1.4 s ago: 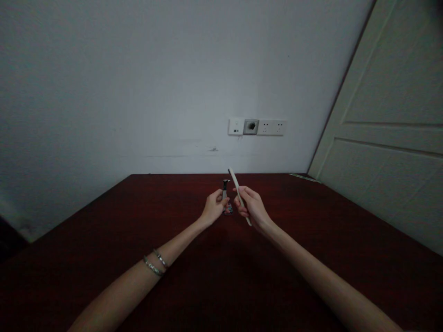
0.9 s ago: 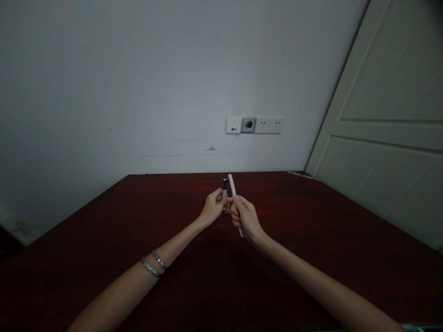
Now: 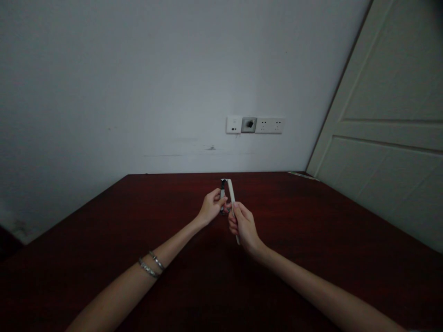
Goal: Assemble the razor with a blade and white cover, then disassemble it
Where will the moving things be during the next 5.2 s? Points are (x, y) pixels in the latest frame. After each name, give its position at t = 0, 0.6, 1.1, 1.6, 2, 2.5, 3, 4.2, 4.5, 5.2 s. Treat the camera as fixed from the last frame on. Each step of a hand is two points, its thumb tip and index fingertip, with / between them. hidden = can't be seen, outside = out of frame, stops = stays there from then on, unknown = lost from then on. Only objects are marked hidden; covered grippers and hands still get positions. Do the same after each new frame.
grey and black razor handle: (222, 194) (225, 195) (223, 194) (224, 195) (224, 198) (224, 197) (232, 201) (224, 195) (229, 197) (229, 199)
white toothbrush: (234, 210) (231, 207) (231, 214) (250, 195) (245, 209) (247, 204) (247, 197) (255, 194) (244, 207) (240, 210)
left hand: (231, 199)/(225, 199) (231, 200)/(225, 201) (230, 198)/(226, 199) (228, 198)/(228, 198) (228, 199)/(229, 199) (227, 200)/(229, 198) (237, 202)/(235, 205) (231, 197)/(230, 188) (235, 202)/(235, 198) (235, 203)/(233, 199)
right hand: (233, 201)/(230, 208) (230, 201)/(228, 208) (230, 207)/(226, 213) (250, 200)/(242, 188) (247, 210)/(237, 198) (246, 207)/(238, 194) (252, 200)/(241, 188) (253, 192)/(248, 192) (242, 198)/(239, 205) (239, 203)/(237, 210)

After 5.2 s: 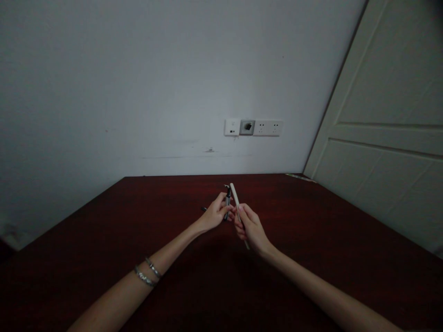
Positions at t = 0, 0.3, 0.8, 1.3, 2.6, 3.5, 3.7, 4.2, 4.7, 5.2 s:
grey and black razor handle: (228, 202) (229, 204) (226, 203) (225, 200) (221, 194) (228, 201) (226, 201) (226, 201) (226, 200) (221, 195)
white toothbrush: (239, 214) (242, 213) (238, 225) (240, 220) (249, 205) (247, 188) (244, 188) (243, 185) (248, 187) (247, 196)
left hand: (234, 206)/(232, 202) (236, 209)/(233, 204) (232, 206)/(230, 200) (232, 205)/(229, 198) (224, 200)/(224, 195) (234, 199)/(232, 203) (233, 198)/(231, 202) (235, 199)/(232, 203) (234, 200)/(230, 203) (224, 197)/(226, 196)
right hand: (238, 206)/(236, 213) (240, 206)/(238, 214) (237, 215)/(234, 222) (238, 212)/(235, 219) (248, 206)/(242, 211) (247, 187)/(243, 192) (244, 188)/(242, 193) (242, 185)/(239, 188) (247, 187)/(244, 191) (247, 195)/(247, 202)

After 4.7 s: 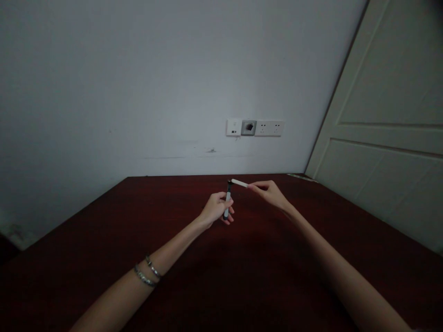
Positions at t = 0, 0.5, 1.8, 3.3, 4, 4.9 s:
grey and black razor handle: (228, 199) (223, 194) (221, 188) (216, 189) stops
white toothbrush: (250, 186) (249, 194) (261, 191) (237, 226) stops
left hand: (236, 199)/(233, 202) (226, 196)/(228, 195) (227, 191)/(225, 187) (223, 192)/(221, 189) stops
right hand: (249, 186)/(246, 190) (249, 194)/(249, 200) (262, 192)/(261, 198) (236, 229)/(231, 224) (227, 207)/(224, 208) (227, 209)/(225, 211)

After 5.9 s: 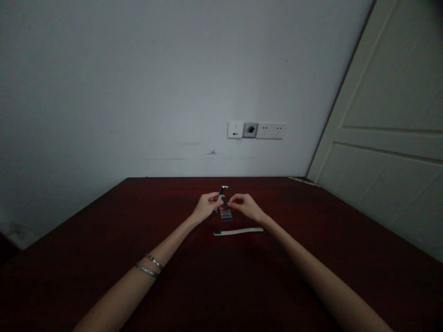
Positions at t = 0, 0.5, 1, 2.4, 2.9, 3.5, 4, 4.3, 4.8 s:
razor blade cartridge with teal strip: (226, 205) (225, 203) (224, 200) (226, 183) (225, 185) (224, 187) stops
left hand: (225, 202)/(225, 197) (225, 202)/(223, 196) (221, 197)/(220, 194) (226, 206)/(221, 200) (228, 209)/(223, 205) (230, 210)/(223, 208) (230, 210)/(224, 207) (231, 210)/(224, 209) (230, 207)/(224, 209)
right hand: (229, 204)/(229, 205) (227, 203)/(226, 202) (231, 206)/(227, 201) (230, 184)/(227, 186) (230, 184)/(228, 187) (230, 187)/(226, 188) (229, 187)/(226, 190) stops

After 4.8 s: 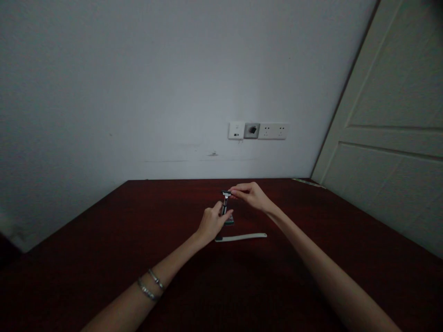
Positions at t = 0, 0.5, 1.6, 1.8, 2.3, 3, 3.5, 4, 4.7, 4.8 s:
grey and black razor handle: (224, 207) (222, 206) (216, 203) (217, 205) (220, 206) (232, 202) (241, 211) (241, 214) stops
razor blade cartridge with teal strip: (227, 193) (225, 190) (217, 187) (219, 188) (221, 190) (232, 187) (239, 199) (237, 203) stops
left hand: (232, 211)/(226, 213) (231, 210)/(227, 207) (223, 203)/(220, 199) (224, 204)/(221, 201) (226, 206)/(223, 202) (227, 205)/(225, 201) (203, 216)/(207, 214) stops
right hand: (232, 192)/(229, 197) (232, 192)/(226, 190) (240, 216)/(237, 218) (241, 217)/(237, 220) (235, 218)/(234, 221) (232, 215)/(238, 222) (242, 222)/(247, 226) (242, 223)/(247, 227) (238, 215)/(247, 224) (238, 214)/(247, 224)

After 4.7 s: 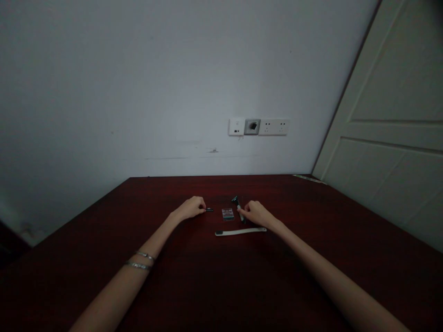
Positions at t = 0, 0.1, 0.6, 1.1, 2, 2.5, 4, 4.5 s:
dark razor blade cartridge with green strip: (208, 209) (207, 209) (219, 200) (223, 202) (224, 201) (225, 202) (223, 195) (223, 195)
left hand: (204, 211)/(206, 211) (204, 210)/(206, 210) (214, 203)/(215, 203) (218, 205)/(219, 204) (219, 205)/(220, 204) (222, 206)/(223, 206) (224, 199)/(225, 195) (224, 199)/(226, 196)
right hand: (238, 210)/(247, 219) (238, 209)/(247, 219) (230, 201)/(226, 200) (229, 205)/(226, 202) (230, 205)/(228, 204) (230, 204)/(230, 203) (227, 197)/(227, 201) (227, 198)/(227, 202)

